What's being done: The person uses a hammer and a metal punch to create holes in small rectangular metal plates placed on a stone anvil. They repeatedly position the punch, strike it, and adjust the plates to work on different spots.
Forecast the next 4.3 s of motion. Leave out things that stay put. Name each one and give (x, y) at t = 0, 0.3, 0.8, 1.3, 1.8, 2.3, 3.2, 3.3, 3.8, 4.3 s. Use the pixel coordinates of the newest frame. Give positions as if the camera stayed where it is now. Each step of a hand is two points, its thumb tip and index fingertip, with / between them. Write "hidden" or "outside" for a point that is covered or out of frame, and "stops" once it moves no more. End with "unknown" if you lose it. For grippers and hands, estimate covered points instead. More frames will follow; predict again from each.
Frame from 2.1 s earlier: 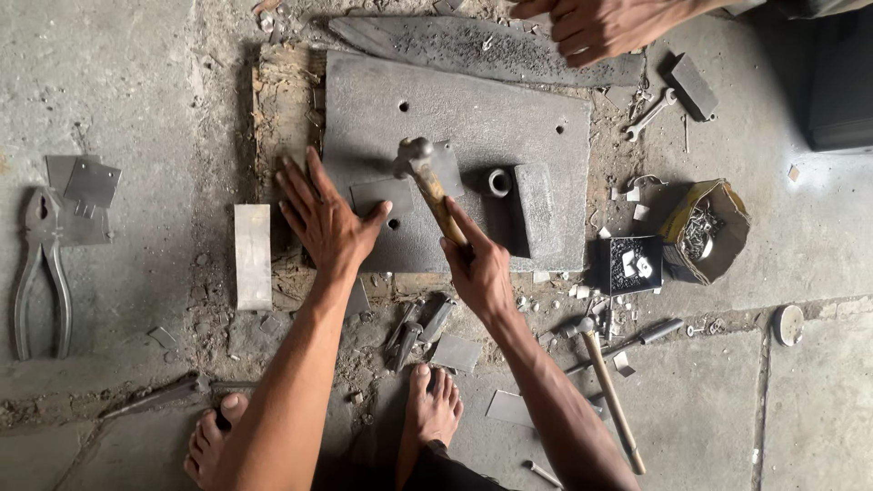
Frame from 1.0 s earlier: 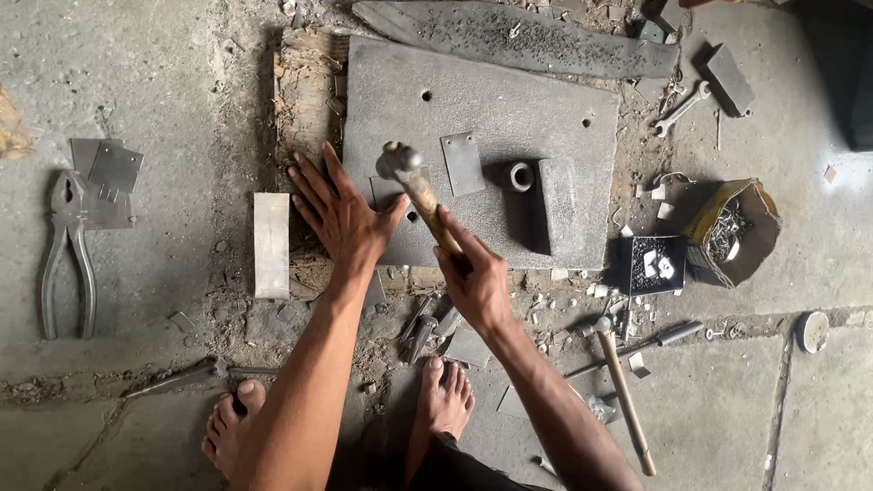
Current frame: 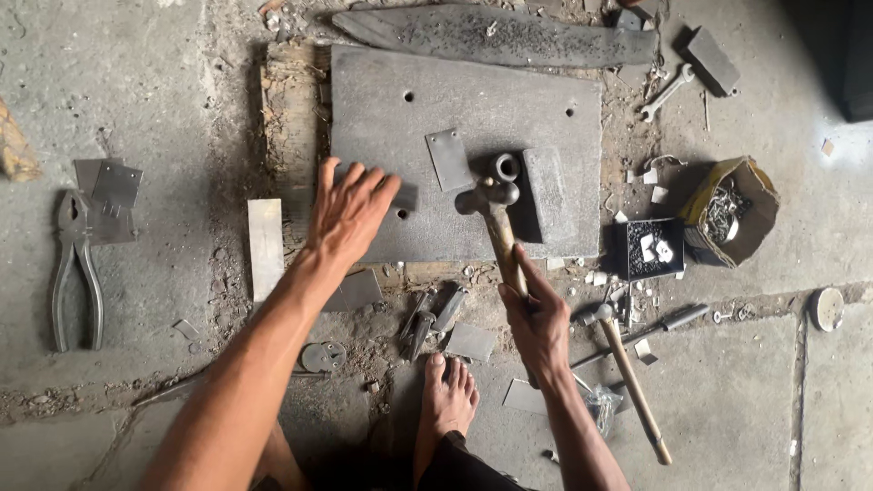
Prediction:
ball-peen hammer with wooden handle: (505, 252) (466, 214) (445, 204) (423, 199) (401, 184) (379, 207) (376, 210) (380, 204) (379, 197) (411, 172)
small rectangular metal plate: (398, 196) (386, 190) (383, 191) (380, 190) (377, 183) (364, 222) (375, 196) (377, 194) (383, 180) (375, 177)
left hand: (374, 204)/(386, 180) (365, 226)/(384, 191) (368, 234)/(384, 198) (370, 237)/(382, 197) (370, 244)/(381, 199) (367, 263)/(371, 227) (372, 241)/(368, 233) (371, 240)/(369, 223) (370, 249)/(382, 213) (369, 236)/(378, 188)
right hand: (505, 287)/(521, 248) (472, 257)/(483, 219) (457, 246)/(463, 212) (436, 240)/(439, 202) (417, 223)/(415, 183) (396, 244)/(384, 207) (397, 247)/(386, 214) (402, 239)/(393, 207) (405, 238)/(398, 197) (426, 218)/(428, 176)

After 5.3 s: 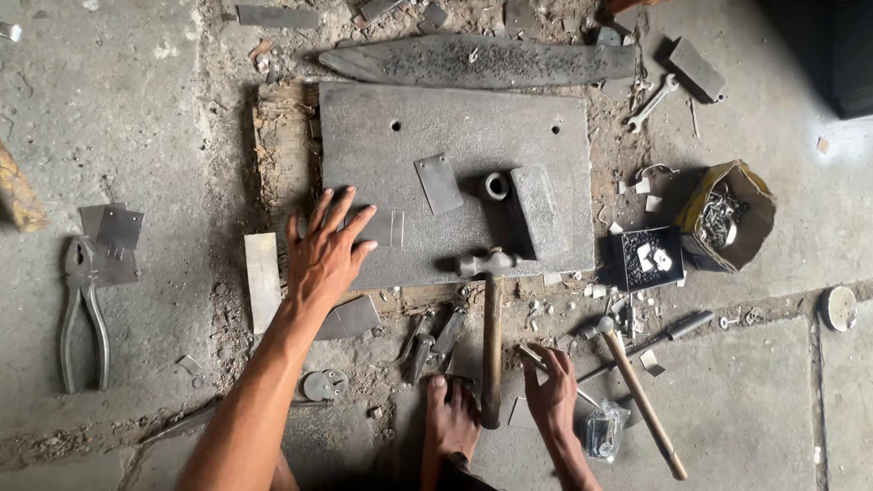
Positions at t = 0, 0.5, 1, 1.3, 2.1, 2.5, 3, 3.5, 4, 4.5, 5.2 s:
ball-peen hammer with wooden handle: (492, 321) (492, 321) (492, 321) (490, 318) (580, 337) (524, 288) (491, 283) (510, 338) (504, 312) (525, 313) (507, 339)
long pointed metal punch: (562, 379) (582, 340) (485, 283) (305, 242) (399, 226) (418, 239) (401, 230) (364, 228) (397, 246) (359, 223) (364, 219)
left hand: (373, 246)/(370, 208) (379, 246)/(374, 204) (464, 285)/(477, 272) (325, 237)/(315, 229) (394, 228)/(401, 223) (402, 241)/(417, 237) (389, 235)/(406, 231) (369, 230)/(373, 227) (377, 244)/(397, 237) (350, 230)/(360, 218) (378, 263)/(346, 194)
right hand: (527, 362)/(530, 347) (561, 313)/(566, 310) (502, 302)/(509, 284) (483, 349)/(501, 321) (540, 365)/(546, 342) (549, 355)/(548, 327) (530, 341)/(530, 312) (504, 375)/(514, 336) (517, 368)/(529, 309) (519, 365)/(532, 313) (498, 380)/(514, 337)

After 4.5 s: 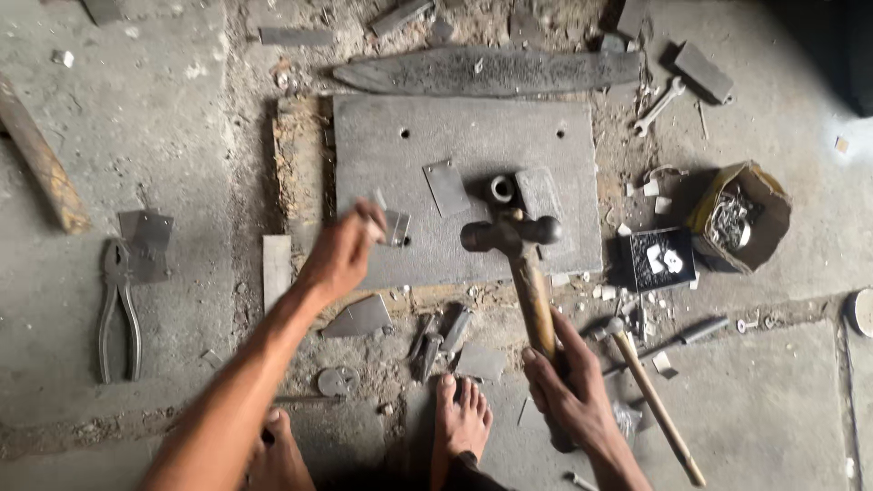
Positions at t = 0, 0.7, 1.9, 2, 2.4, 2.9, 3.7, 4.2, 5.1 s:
ball-peen hammer with wooden handle: (535, 303) (518, 330) (517, 337) (516, 334) (744, 396) (715, 367) (504, 391) stops
long pointed metal punch: (374, 218) (379, 215) (341, 214) (344, 212) (430, 226) (418, 228) (406, 242) (525, 311) (442, 231)
left hand: (365, 225)/(375, 213) (393, 257)/(361, 191) (351, 212)/(338, 199) (360, 214)/(348, 199) (414, 227)/(427, 223) (405, 227)/(416, 228) (425, 246)/(446, 237) (386, 254)/(380, 217) (394, 255)/(379, 221)
right hand: (528, 354)/(542, 304) (509, 369)/(525, 329) (512, 379)/(530, 338) (516, 377)/(534, 335) (570, 361)/(577, 331) (570, 329)/(572, 307) (522, 352)/(526, 319) (511, 315)/(503, 312) (459, 230)/(464, 225)

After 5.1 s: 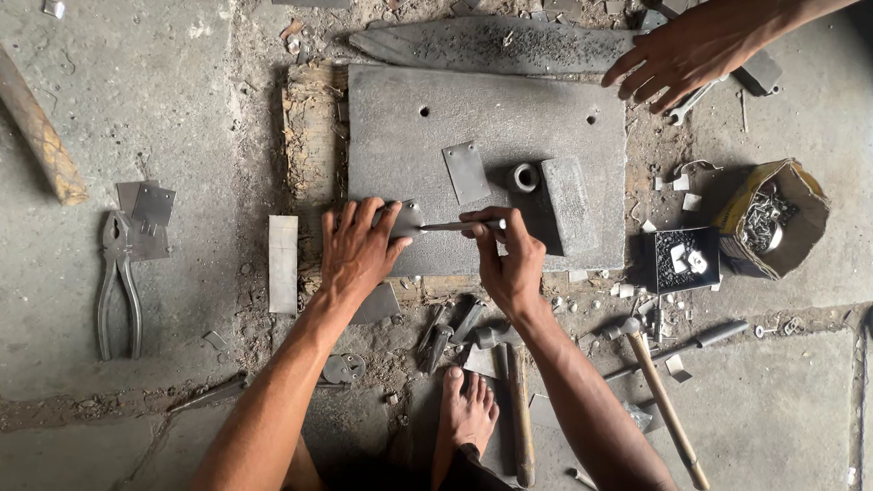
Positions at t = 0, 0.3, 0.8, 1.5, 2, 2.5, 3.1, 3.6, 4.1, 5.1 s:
small rectangular metal plate: (401, 218) (398, 211) (399, 204) (393, 185) (398, 198) (402, 211) (401, 230) (403, 228) (401, 210) (404, 199)
long pointed metal punch: (461, 226) (437, 227) (388, 210) (440, 248) (433, 254) (422, 262) (468, 230) (450, 207) (443, 187) (435, 214)
left hand: (407, 244)/(393, 207) (408, 227)/(396, 182) (415, 222)/(400, 180) (402, 219)/(390, 177) (412, 236)/(392, 191) (412, 231)/(402, 187) (411, 247)/(411, 204) (411, 245)/(411, 203) (409, 240)/(404, 194) (405, 231)/(402, 184)
right hand: (480, 227)/(485, 222) (463, 231)/(459, 230) (366, 245)/(368, 243) (454, 327)/(451, 328) (364, 223)/(364, 219) (462, 308)/(456, 314) (511, 225)/(511, 224) (487, 201)/(489, 201) (467, 191)/(455, 182) (497, 242)/(461, 245)

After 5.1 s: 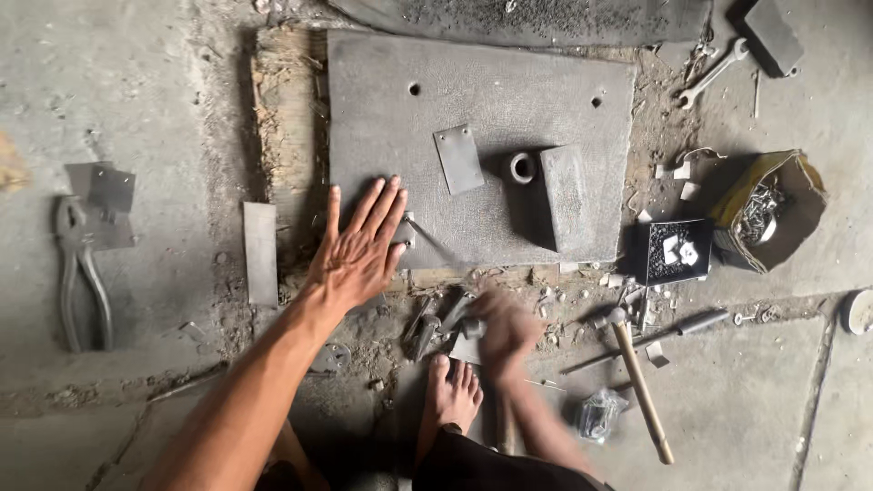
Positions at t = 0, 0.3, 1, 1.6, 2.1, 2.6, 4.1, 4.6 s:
ball-peen hammer with wooden handle: (505, 416) (505, 416) (516, 360) (516, 297) (544, 299) (457, 238) (449, 202) (423, 191)
small rectangular metal plate: (405, 229) (406, 233) (397, 196) (399, 189) (395, 187) (397, 189) (378, 173) (376, 172)
long pointed metal punch: (439, 250) (514, 332) (577, 407) stops
left hand: (400, 243)/(398, 191) (402, 240)/(399, 189) (387, 192)/(375, 112) (386, 188)/(375, 107) (385, 189)/(374, 105) (384, 195)/(374, 116) (377, 166)/(330, 106) (379, 166)/(342, 126)
right hand: (501, 275)/(463, 274) (518, 324)/(502, 317) (506, 394)/(515, 366) (494, 335)/(512, 290) (513, 338)/(522, 305) (463, 291)/(482, 254) (453, 258)/(475, 217) (436, 243)/(457, 201)

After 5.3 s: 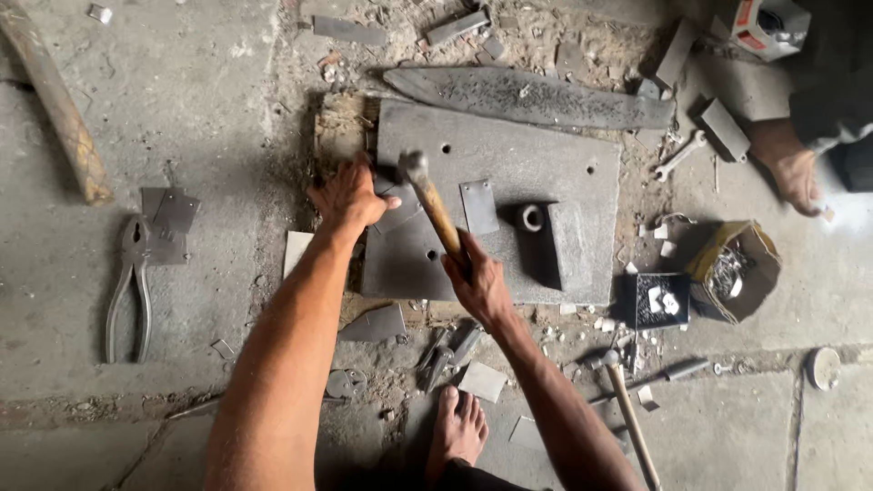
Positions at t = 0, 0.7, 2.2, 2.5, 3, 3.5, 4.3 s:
ball-peen hammer with wooden handle: (436, 215) (510, 347) (530, 343) (526, 353) (529, 352) (479, 293) (466, 281)
small rectangular metal plate: (397, 209) (393, 208) (467, 254) (467, 254) (467, 254) (450, 245) (454, 255)
short metal punch: hidden hidden (450, 340) (459, 330) (409, 254) hidden hidden
left hand: (400, 206)/(355, 154) (375, 242)/(401, 189) (448, 343)/(431, 347) (453, 324)/(452, 329) (418, 250)/(421, 243) (449, 236)/(455, 163) (451, 238)/(445, 170)
right hand: (449, 259)/(459, 233) (508, 377)/(498, 354) (520, 358)/(524, 354) (525, 368)/(538, 354) (528, 376)/(518, 346) (488, 333)/(500, 292) (478, 326)/(489, 286)

